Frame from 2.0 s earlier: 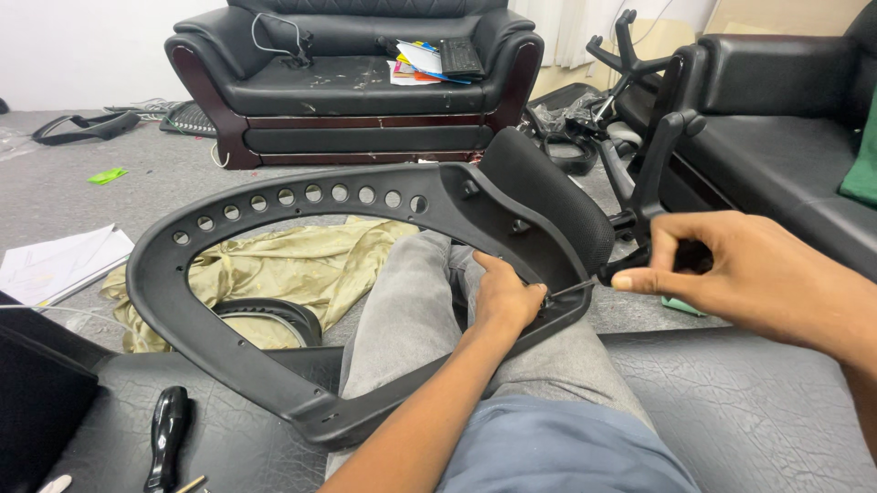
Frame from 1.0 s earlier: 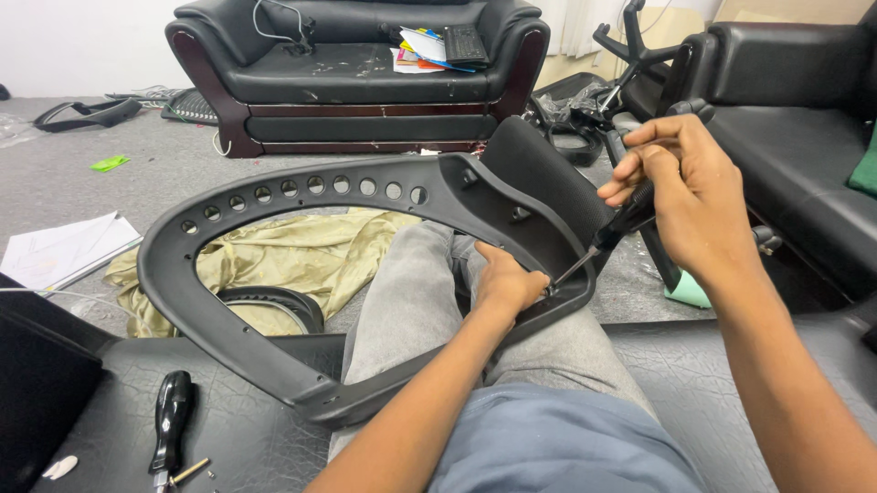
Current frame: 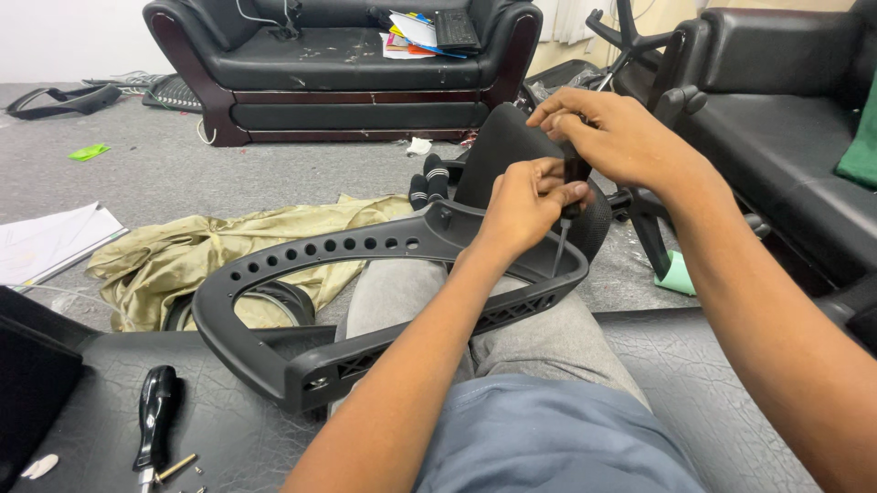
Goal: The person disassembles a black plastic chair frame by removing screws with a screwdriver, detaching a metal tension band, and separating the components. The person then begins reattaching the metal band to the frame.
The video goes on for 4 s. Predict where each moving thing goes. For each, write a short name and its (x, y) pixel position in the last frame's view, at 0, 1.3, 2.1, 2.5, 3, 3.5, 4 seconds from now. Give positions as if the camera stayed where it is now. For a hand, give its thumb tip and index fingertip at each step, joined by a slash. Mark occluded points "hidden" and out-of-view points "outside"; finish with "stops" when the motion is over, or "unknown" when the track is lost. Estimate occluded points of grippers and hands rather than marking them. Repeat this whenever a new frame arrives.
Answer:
black plastic chair armrest frame: (428, 245) (428, 245) (428, 245) (428, 245) (425, 243) (426, 191) (440, 167)
black-handled screwdriver: (573, 194) (584, 191) (585, 174) (580, 181) (595, 197) (644, 245) (657, 288)
left hand: (584, 192)/(573, 190) (546, 85)/(562, 93) (593, 193)/(583, 162) (608, 203)/(541, 165) (490, 208)/(474, 240) (514, 215)/(465, 209) (528, 224)/(473, 194)
right hand: (560, 121)/(543, 124) (597, 94)/(570, 77) (634, 67)/(610, 62) (583, 89)/(588, 97) (581, 132)/(603, 138) (677, 203)/(698, 226) (679, 281)/(704, 267)

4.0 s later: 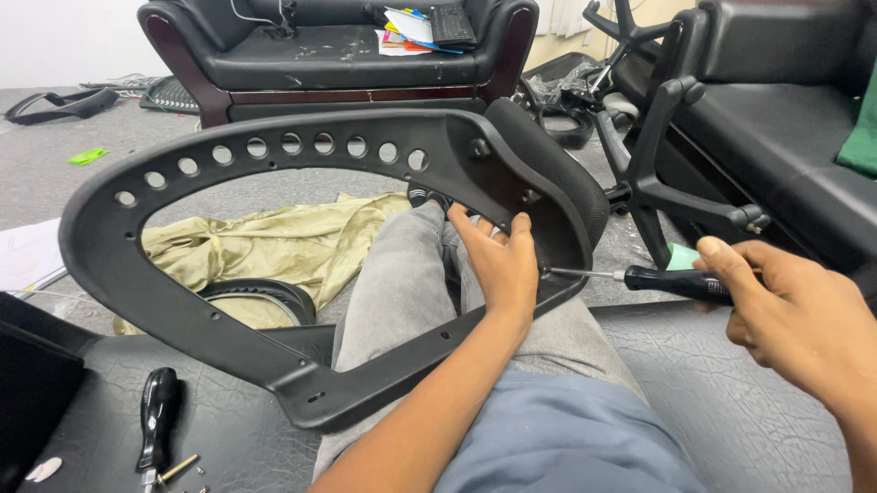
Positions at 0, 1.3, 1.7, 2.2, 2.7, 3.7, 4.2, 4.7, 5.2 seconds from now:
black plastic chair armrest frame: (436, 164) (436, 169) (432, 170) (437, 175) (436, 178) stops
black-handled screwdriver: (658, 281) (650, 289) (738, 253) (638, 314) (645, 322) (648, 325) stops
left hand: (526, 220)/(471, 191) (509, 243)/(469, 195) (506, 246)/(468, 198) (517, 254)/(488, 213) (536, 283)/(537, 269) (516, 268)/(520, 283) (538, 290)/(541, 286) stops
right hand: (679, 273)/(705, 258) (650, 302)/(669, 262) (769, 198)/(796, 170) (558, 266)/(565, 276) (563, 274)/(560, 274) stops

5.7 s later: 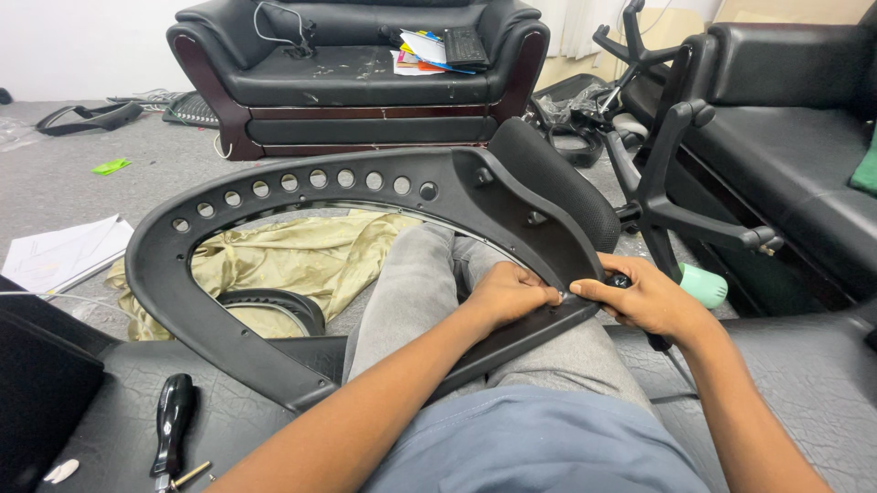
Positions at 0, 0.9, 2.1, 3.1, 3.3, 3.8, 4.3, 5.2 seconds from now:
left hand: (556, 300)/(544, 299) (556, 296)/(548, 304) (561, 296)/(553, 294) (560, 300)/(552, 302) (558, 299)/(550, 304) (562, 304)/(564, 297) (569, 300)/(564, 309) (556, 303)/(547, 309)

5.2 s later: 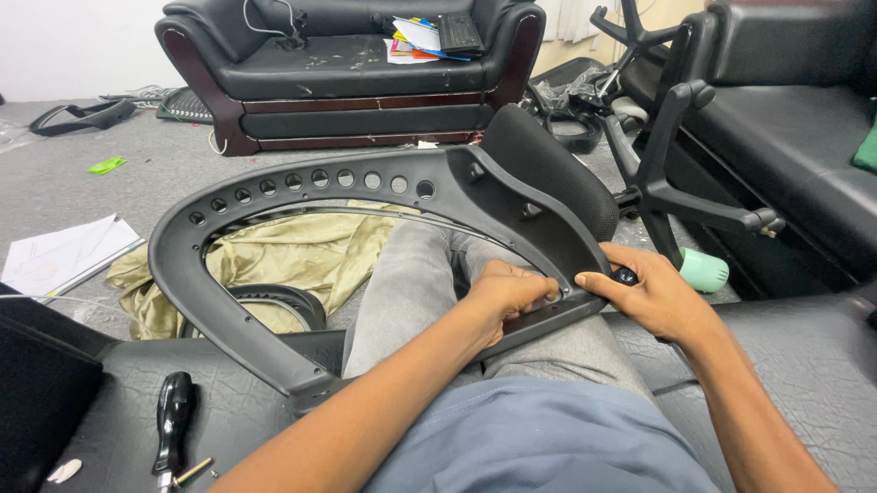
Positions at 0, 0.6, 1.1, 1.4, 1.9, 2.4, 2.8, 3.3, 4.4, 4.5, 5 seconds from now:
black plastic chair armrest frame: (444, 194) (447, 191) (455, 188) (452, 189) (453, 191) (452, 192) (451, 194) (453, 195) (451, 228) (452, 236) (457, 249)
black-handled screwdriver: (663, 338) (654, 311) (662, 314) (661, 314) (660, 313) (660, 314) (659, 313) (660, 313) (675, 338) stops
curved metal band: (356, 208) (359, 206) (362, 201) (361, 202) (361, 205) (363, 205) (362, 207) (362, 208) (375, 253) (375, 257) hidden
left hand: (553, 294)/(543, 300) (563, 293)/(549, 302) (572, 303)/(566, 308) (572, 302)/(562, 307) (573, 305)/(566, 304) (573, 306)/(562, 303) (571, 307)/(567, 304) (572, 298)/(567, 304) (578, 304)/(558, 316) (576, 304)/(558, 316) (579, 300)/(583, 298)
right hand: (579, 279)/(581, 279) (588, 284)/(587, 262) (599, 288)/(598, 264) (598, 289)/(598, 262) (596, 288)/(595, 263) (596, 288)/(596, 264) (598, 288)/(598, 260) (598, 288)/(596, 259) (592, 281)/(590, 279) (590, 280)/(590, 284) (591, 279)/(600, 302)

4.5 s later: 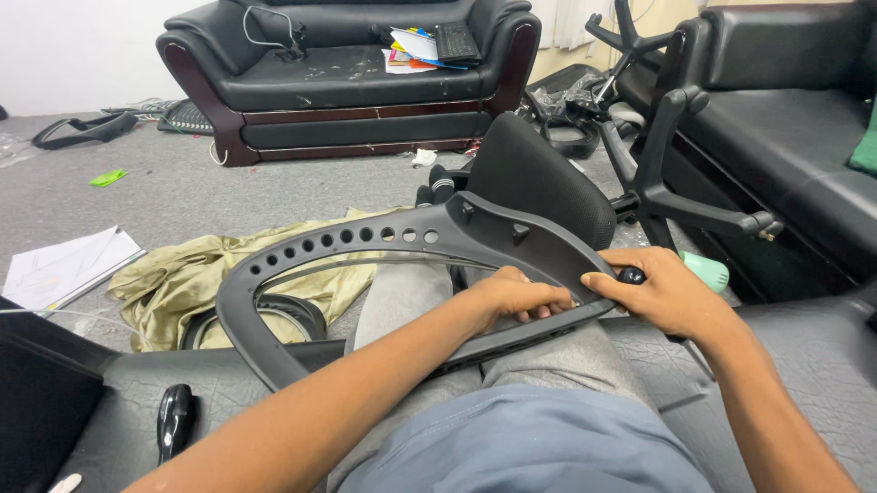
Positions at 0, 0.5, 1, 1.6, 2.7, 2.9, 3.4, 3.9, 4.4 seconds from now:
black-handled screwdriver: (673, 334) (671, 335) (673, 335) (670, 337) (645, 220) (644, 215) (645, 213) (644, 217) (726, 341)
left hand: (572, 305)/(554, 316) (574, 300)/(578, 298) (568, 300)/(564, 301) (574, 299)/(568, 301) (555, 306)/(522, 316) (559, 303)/(540, 306) (567, 300)/(577, 293) (573, 298)/(575, 296) (605, 320)/(552, 308)
right hand: (584, 280)/(584, 284) (585, 280)/(595, 302) (587, 280)/(584, 293) (583, 271)/(586, 284) (669, 88)/(662, 122) (668, 86)/(662, 117) (668, 83)/(662, 116) (666, 88)/(662, 120) (614, 272)/(605, 265)

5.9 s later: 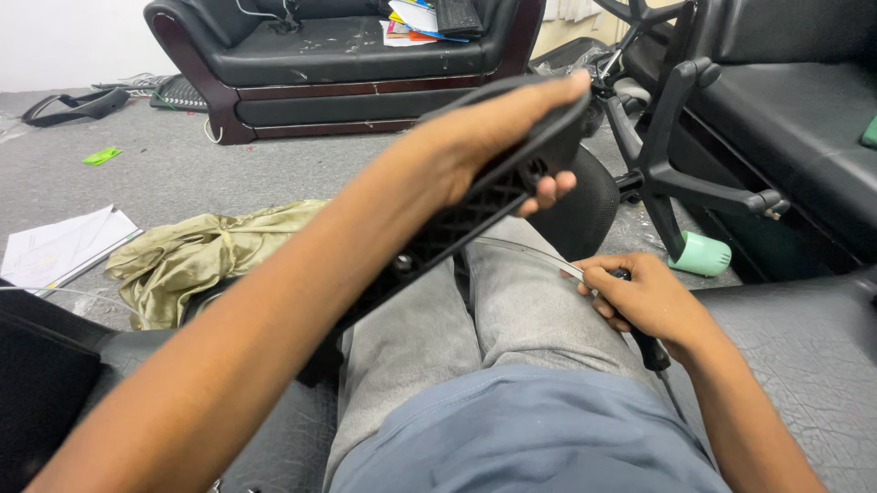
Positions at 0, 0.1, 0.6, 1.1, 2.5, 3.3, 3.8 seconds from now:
black plastic chair armrest frame: (452, 226) (431, 191) (289, 135) (272, 188) (495, 255) (469, 276) (474, 273)
black-handled screwdriver: (651, 349) (651, 352) (656, 357) (661, 356) (814, 293) (550, 251) (552, 250)
curved metal band: (491, 240) (445, 237) (424, 237) (419, 232) (454, 64) (334, 171) (332, 170)
left hand: (584, 74)/(561, 151) (554, 23)/(535, 119) (478, 31)/(478, 104) (497, 74)/(497, 124) (341, 263)/(447, 195) (336, 285)/(415, 246) (337, 300)/(393, 261)
right hand: (583, 272)/(574, 290) (583, 272)/(578, 295) (596, 267)/(578, 277) (595, 270)/(581, 283) (809, 48)/(785, 42) (503, 223)/(494, 210) (504, 223)/(494, 209)

